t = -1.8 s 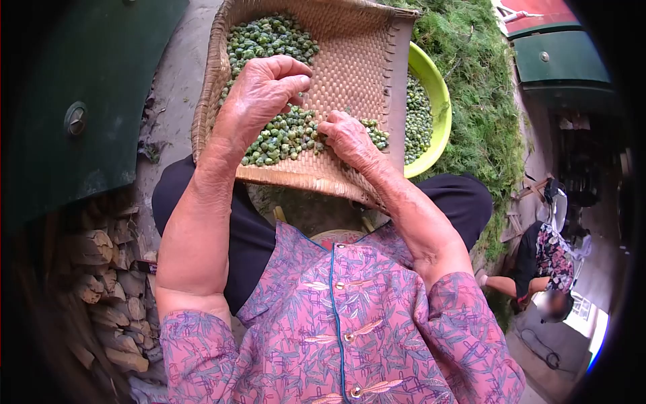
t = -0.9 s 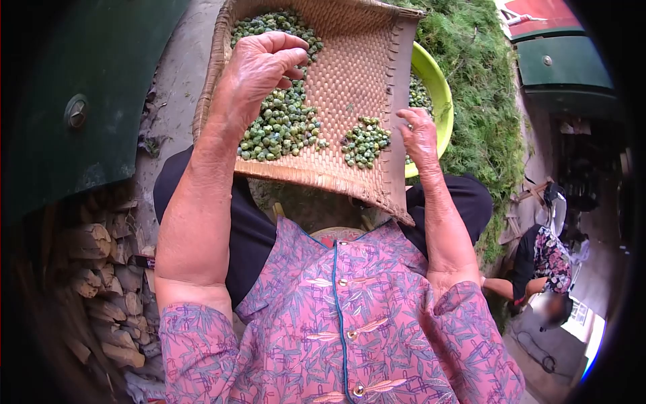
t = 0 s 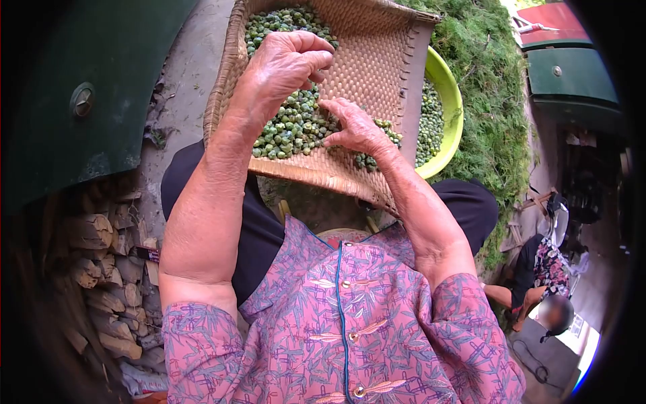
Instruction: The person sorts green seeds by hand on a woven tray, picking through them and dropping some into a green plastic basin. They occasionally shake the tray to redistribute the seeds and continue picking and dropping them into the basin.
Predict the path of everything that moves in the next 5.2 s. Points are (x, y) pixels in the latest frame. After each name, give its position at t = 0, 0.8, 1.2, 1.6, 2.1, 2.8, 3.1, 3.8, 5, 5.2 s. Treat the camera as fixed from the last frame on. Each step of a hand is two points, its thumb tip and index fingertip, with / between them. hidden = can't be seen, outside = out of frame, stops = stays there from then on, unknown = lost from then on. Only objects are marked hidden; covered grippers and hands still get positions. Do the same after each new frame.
handful of green seeds: (329, 123) (328, 144) (337, 150) (438, 136) hidden hidden hidden hidden hidden hidden
left hand: (333, 54)/(333, 51) (335, 58)/(335, 56) (337, 63)/(337, 61) (336, 65)/(336, 63) (338, 66)/(338, 64) (339, 62)/(339, 62) (338, 67)/(338, 65) stops
right hand: (326, 140)/(321, 105) (330, 153)/(323, 139) (341, 156)/(331, 145) (433, 136)/(434, 125) (333, 136)/(333, 120) (337, 139)/(339, 129) (325, 148)/(325, 140) (332, 139)/(322, 126) (322, 147)/(319, 124) (322, 144)/(319, 122)

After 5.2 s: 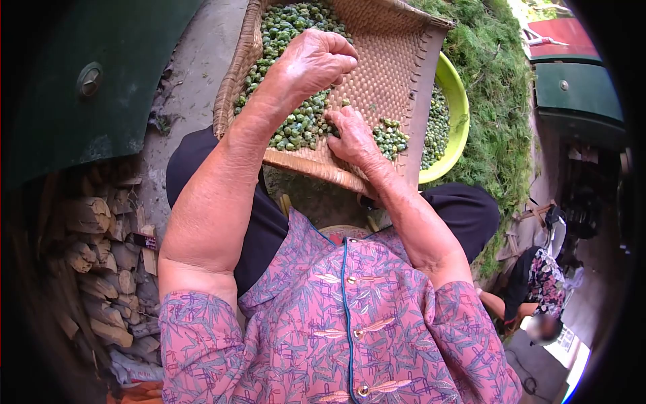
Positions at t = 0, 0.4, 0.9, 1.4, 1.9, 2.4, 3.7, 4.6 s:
small cluster of green seeds: (390, 138) (390, 138) (390, 138) (390, 138) (390, 138) (390, 138) (390, 138) (376, 150)
handful of green seeds: (331, 129) (332, 130) (334, 130) (457, 142) hidden hidden hidden hidden
right hand: (330, 139)/(329, 117) (332, 137)/(330, 121) (336, 137)/(333, 124) (455, 139)/(456, 127) (356, 118)/(357, 112) (386, 108)/(390, 103) (417, 154)/(417, 145) (378, 144)/(377, 141)

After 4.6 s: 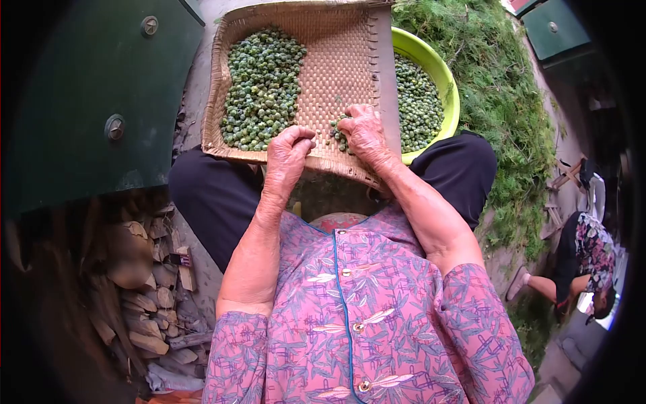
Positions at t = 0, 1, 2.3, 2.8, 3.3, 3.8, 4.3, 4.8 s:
small cluster of green seeds: (341, 133) (340, 124) (356, 126) (350, 126) (340, 130) (338, 129) (328, 125) (325, 117)
left hand: (308, 140)/(314, 135) (315, 138)/(315, 130) (326, 147)/(327, 141) (320, 145)/(323, 139) (307, 133)/(310, 125) (301, 128)/(304, 120) (292, 125)/(293, 116) (295, 125)/(296, 117)
right hand: (344, 128)/(344, 126) (336, 131)/(339, 124) (338, 198)/(335, 196) (368, 132)/(363, 128) (357, 116)/(352, 111) (357, 121)/(354, 118) (336, 128)/(334, 125) (324, 132)/(327, 129)

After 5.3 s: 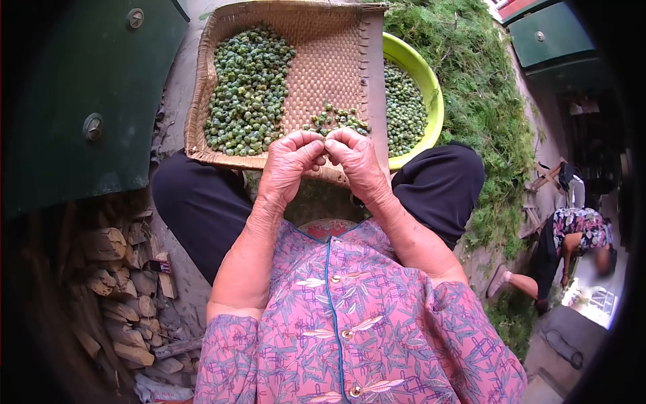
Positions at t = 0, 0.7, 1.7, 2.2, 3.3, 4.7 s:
small cluster of green seeds: (338, 121) (338, 121) (318, 137) (326, 138) (330, 137) (340, 134)
left hand: (320, 144)/(323, 141) (308, 146)/(310, 137) (293, 130)/(295, 122) (291, 130)/(294, 122) (291, 129)/(293, 121) (332, 163)/(319, 130)
right hand: (328, 143)/(328, 146) (351, 147)/(343, 140) (332, 131)/(328, 122) (328, 101)/(326, 99) (360, 141)/(358, 136) (406, 59)/(404, 51)

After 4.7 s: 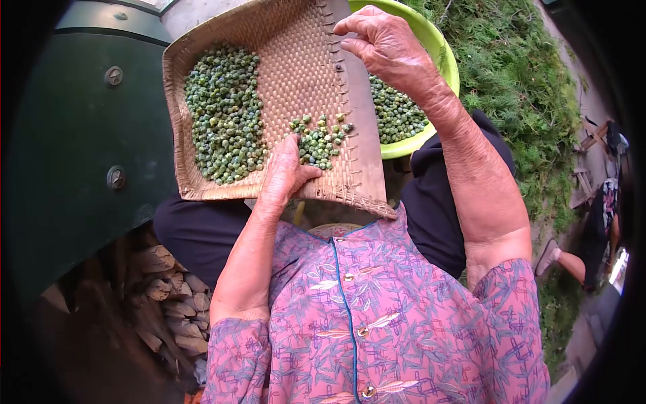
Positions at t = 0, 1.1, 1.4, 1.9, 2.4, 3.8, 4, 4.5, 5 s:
small cluster of green seeds: (318, 140) (335, 117) (322, 121) (323, 116) stops
left hand: (316, 173)/(298, 139) (320, 138)/(311, 110) (297, 152)/(283, 123) (306, 139)/(300, 130) (308, 139)/(310, 128) (309, 147)/(303, 143) (309, 142)/(304, 141) (323, 174)/(318, 172) (331, 174)/(325, 169)
right hand: (344, 41)/(340, 29) (360, 25)/(356, 17) (358, 27)/(354, 19) (359, 32)/(353, 24) (356, 35)/(349, 26) (355, 46)/(351, 38) (357, 43)/(352, 34) (361, 44)/(355, 35) (348, 49)/(344, 38)

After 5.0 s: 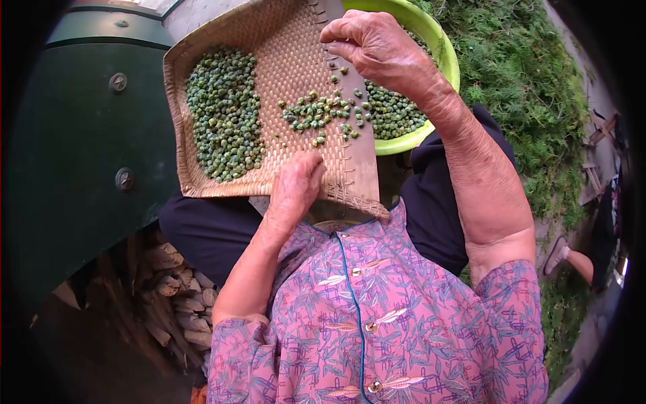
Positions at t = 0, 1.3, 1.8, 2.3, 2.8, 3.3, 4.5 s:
small cluster of green seeds: (317, 112) (324, 111) (318, 109) (327, 99) (338, 96) (303, 115) (303, 110)
left hand: (323, 171)/(318, 166) (352, 141)/(337, 115) (373, 113)/(364, 87) (332, 115)/(315, 83) (336, 109)/(330, 87) (365, 95)/(358, 77) (339, 107)/(337, 86)

